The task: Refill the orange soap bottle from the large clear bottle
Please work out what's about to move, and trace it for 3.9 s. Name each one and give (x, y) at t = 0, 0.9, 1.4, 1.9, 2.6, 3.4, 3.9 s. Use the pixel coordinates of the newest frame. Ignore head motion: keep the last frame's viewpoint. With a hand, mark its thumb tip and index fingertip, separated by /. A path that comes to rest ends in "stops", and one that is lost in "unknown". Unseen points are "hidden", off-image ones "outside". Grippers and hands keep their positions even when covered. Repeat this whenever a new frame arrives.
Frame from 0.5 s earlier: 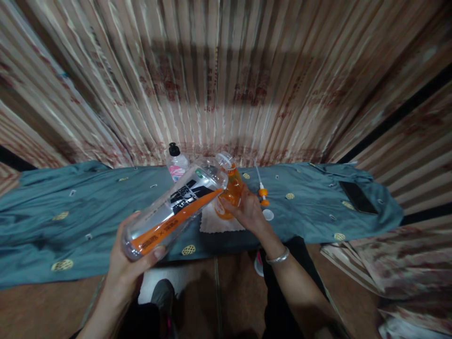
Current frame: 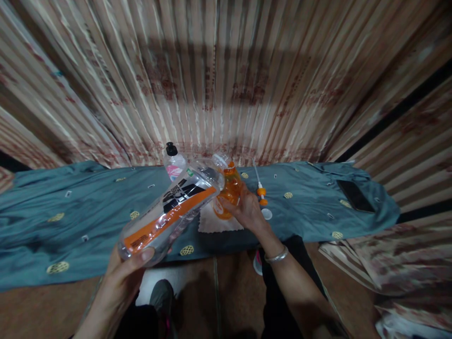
large clear bottle with silver and orange label: (173, 209) (162, 214) (155, 219) (153, 219) (152, 218) (154, 215) (154, 215)
left hand: (158, 242)/(157, 214) (147, 252)/(120, 219) (137, 258)/(105, 222) (134, 256)/(101, 220) (137, 253)/(102, 216) (134, 254)/(103, 219) (132, 255)/(103, 220)

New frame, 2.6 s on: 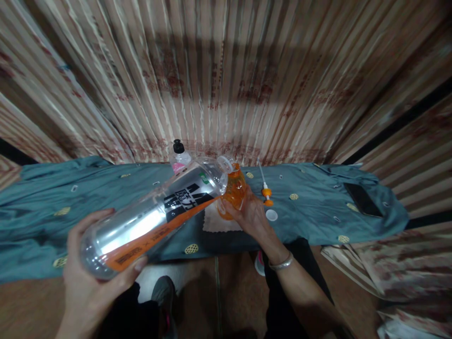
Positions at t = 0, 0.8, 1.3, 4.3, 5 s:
right hand: (224, 200)/(231, 183) (220, 202)/(233, 181) (225, 196)/(236, 180) (229, 197)/(239, 178) (228, 198)/(240, 180)

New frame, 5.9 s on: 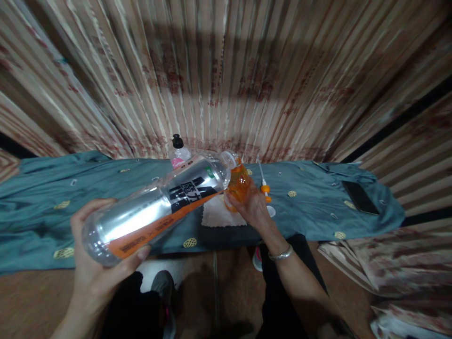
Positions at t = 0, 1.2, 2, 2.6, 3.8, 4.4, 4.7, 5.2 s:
left hand: (148, 242)/(109, 208) (149, 242)/(111, 208) (152, 244)/(114, 208) (150, 242)/(117, 205) stops

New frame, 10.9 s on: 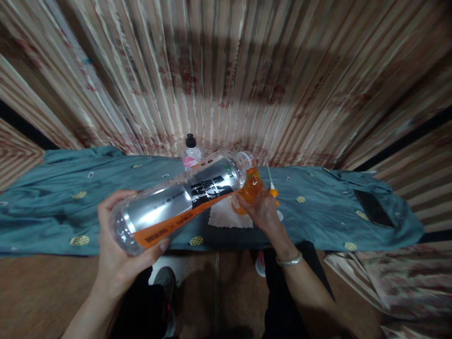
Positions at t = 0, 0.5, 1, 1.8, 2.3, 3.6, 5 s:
large clear bottle with silver and orange label: (181, 201) (181, 201) (181, 201) (182, 200) (182, 200) (186, 199) (189, 188)
left hand: (169, 234)/(135, 198) (169, 234)/(136, 197) (170, 234)/(135, 198) (171, 236)/(136, 198) (173, 237)/(135, 198) (173, 235)/(138, 196) (166, 214)/(158, 188)

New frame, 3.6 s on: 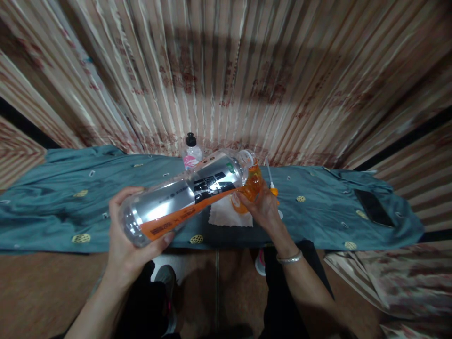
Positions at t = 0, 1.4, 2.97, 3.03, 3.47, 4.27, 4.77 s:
large clear bottle with silver and orange label: (187, 197) (190, 186) (188, 187) (187, 189) (190, 190) (196, 191) (198, 192)
left hand: (174, 233)/(139, 193) (167, 211)/(159, 186) (171, 213)/(151, 183) (171, 214)/(149, 182) (176, 220)/(151, 184) (184, 222)/(153, 186) (188, 223)/(157, 186)

